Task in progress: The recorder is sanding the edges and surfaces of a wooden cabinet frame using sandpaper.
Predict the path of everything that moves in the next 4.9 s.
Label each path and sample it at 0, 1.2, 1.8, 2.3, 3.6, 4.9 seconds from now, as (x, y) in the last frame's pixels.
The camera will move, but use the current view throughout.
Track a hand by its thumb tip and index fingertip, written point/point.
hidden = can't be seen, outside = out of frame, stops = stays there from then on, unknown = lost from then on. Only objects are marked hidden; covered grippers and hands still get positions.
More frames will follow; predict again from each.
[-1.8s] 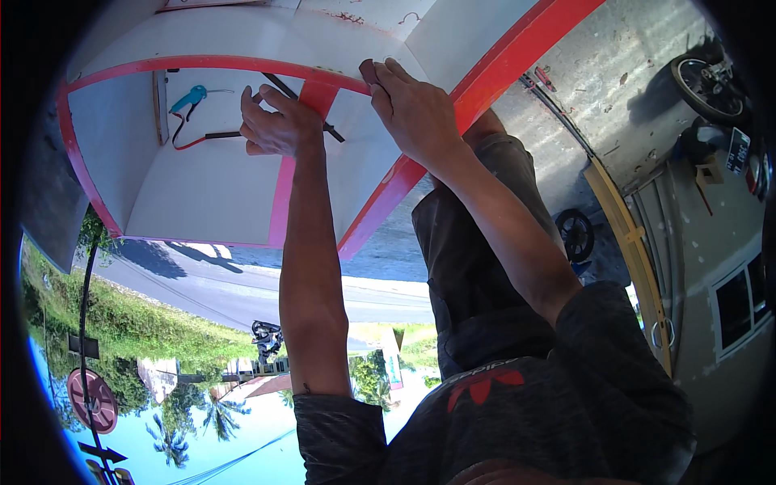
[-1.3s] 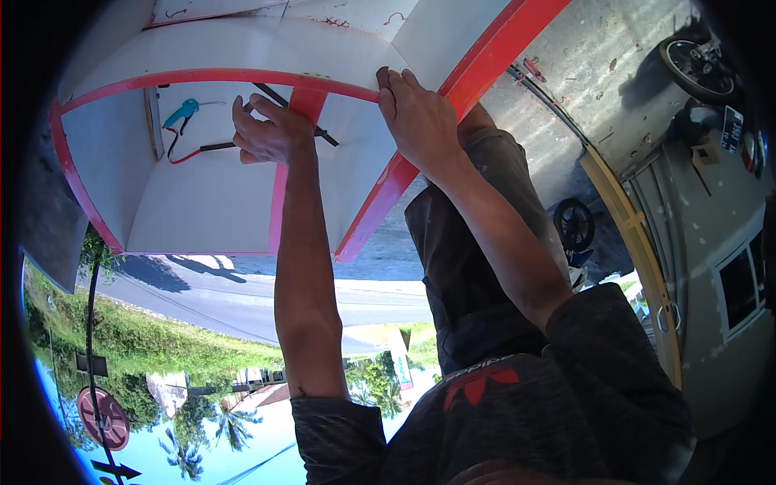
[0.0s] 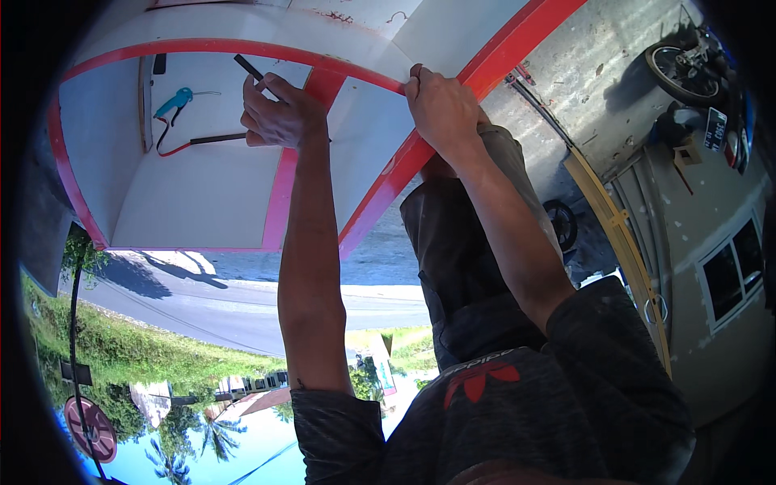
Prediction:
sanding block wrapped in brown sandpaper: (416, 73) (398, 85) (348, 62) (327, 55) (337, 59) (310, 64)
left hand: (266, 75)/(251, 81) (243, 132)/(234, 128) (242, 104)/(231, 106) (245, 104)/(234, 106) (246, 103)/(236, 106) (250, 112)/(240, 113)
right hand: (410, 85)/(416, 86) (397, 99)/(406, 87) (366, 74)/(359, 59) (330, 62)/(324, 44) (341, 73)/(329, 48) (302, 77)/(293, 49)

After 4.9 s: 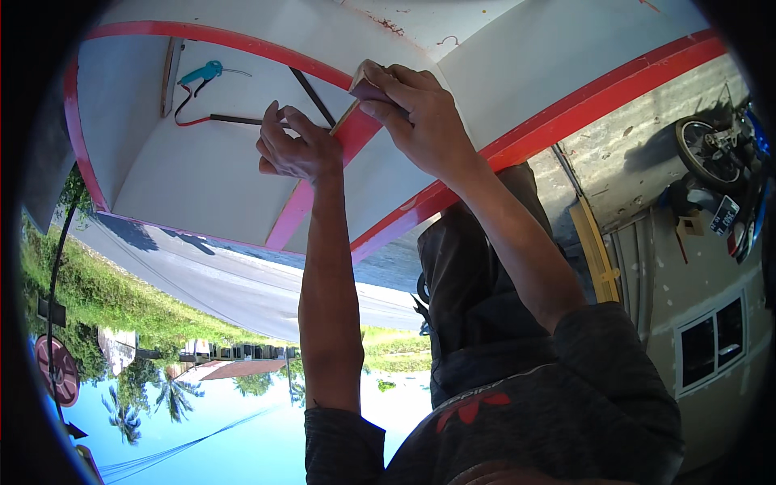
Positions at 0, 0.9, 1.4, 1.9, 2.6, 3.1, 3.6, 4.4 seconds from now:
sanding block wrapped in brown sandpaper: (370, 82) (295, 30) outside outside hidden hidden outside outside
left hand: (291, 107)/(280, 104) (324, 102)/(305, 96) (333, 98)/(309, 92) (334, 93)/(310, 88) (333, 91)/(310, 85) (335, 90)/(312, 86) (339, 88)/(316, 84) (333, 95)/(311, 88)
right hand: (358, 94)/(355, 59) (278, 37)/(279, 7) (213, 5)/outside outside outside unknown

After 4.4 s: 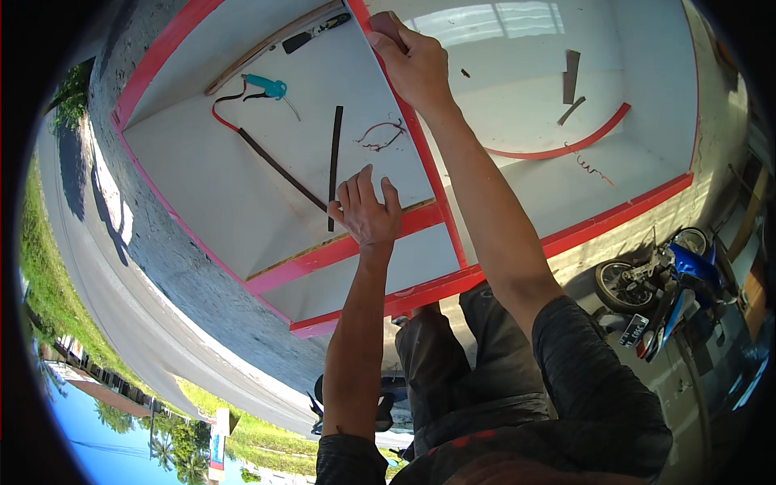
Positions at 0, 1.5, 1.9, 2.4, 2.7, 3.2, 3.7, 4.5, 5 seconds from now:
sanding block wrapped in brown sandpaper: (387, 29) (472, 231) (477, 238) (460, 225) (461, 219) (467, 218) (471, 219) (474, 233) (471, 228)
left hand: (383, 182)/(370, 167) (404, 261)/(394, 253) (385, 243)/(377, 234) (368, 250)/(360, 243) stops
right hand: (373, 46)/(386, 28) (483, 247)/(469, 232) (494, 250)/(475, 241) (481, 236)/(461, 228) (481, 235)/(461, 225) (485, 230)/(467, 222) (487, 227)/(465, 221) (489, 237)/(467, 232) (489, 240)/(468, 232)

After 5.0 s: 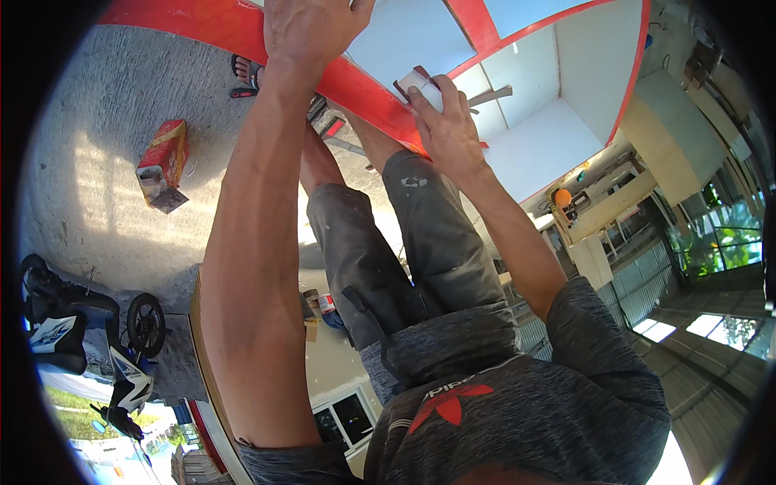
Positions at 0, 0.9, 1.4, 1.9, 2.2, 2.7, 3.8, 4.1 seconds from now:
sanding block wrapped in brown sandpaper: (417, 87) (455, 66) (458, 63) (443, 60) (439, 61) (431, 63) (444, 51) (446, 51)
right hand: (418, 111)/(412, 87) (452, 87)/(450, 64) (460, 83)/(456, 66) (440, 89)/(438, 69) (434, 89)/(431, 68) (428, 98)/(424, 76) (442, 80)/(435, 62) (450, 80)/(443, 60)

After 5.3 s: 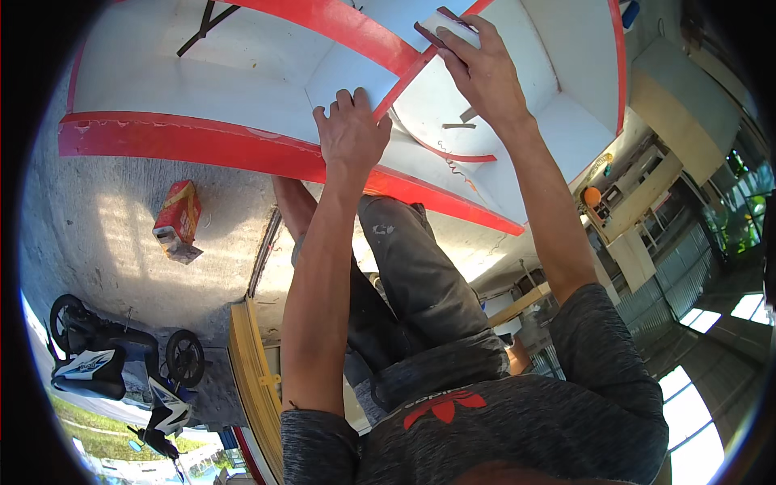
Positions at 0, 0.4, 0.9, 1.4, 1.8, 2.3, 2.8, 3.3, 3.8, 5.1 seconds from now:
sanding block wrapped in brown sandpaper: (446, 29) (437, 30) (438, 23) (438, 38) (452, 11) (442, 23) (466, 4) (476, 11) outside outside
left hand: (382, 115)/(361, 105) (380, 115)/(366, 109) (383, 113)/(369, 107) (382, 118)/(369, 112) (380, 116)/(371, 106) (233, 83)/(220, 75) (242, 81)/(239, 74) (244, 83)/(242, 75) (249, 85)/(247, 79) (237, 92)/(238, 84)
right hand: (445, 55)/(442, 34) (431, 55)/(428, 36) (436, 45)/(430, 27) (439, 49)/(438, 29) (455, 27)/(447, 7) (448, 38)/(447, 26) (459, 29)/(454, 16) (464, 28)/(462, 3) (473, 16)/(470, 0) (480, 1)/outside

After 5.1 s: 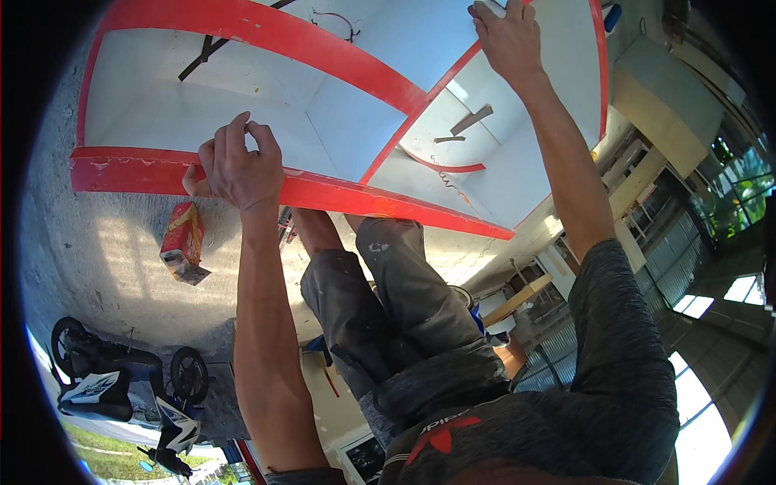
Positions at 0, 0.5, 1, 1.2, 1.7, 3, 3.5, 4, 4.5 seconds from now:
sanding block wrapped in brown sandpaper: (487, 8) (461, 40) (445, 75) (461, 46) (460, 44) (495, 17) (483, 20) (471, 25) (496, 4)
left hand: (250, 125)/(250, 117) (254, 122)/(253, 115) (258, 120)/(257, 113) (257, 117)/(255, 110) (254, 123)/(254, 115) (241, 136)/(241, 130) (247, 132)/(246, 126) stops
right hand: (474, 29)/(469, 13) (455, 51)/(450, 33) (442, 81)/(436, 65) (448, 65)/(443, 47) (455, 54)/(452, 36) (489, 19)/(485, 4) (501, 4)/outside (465, 31)/(462, 12) (471, 26)/(470, 9)

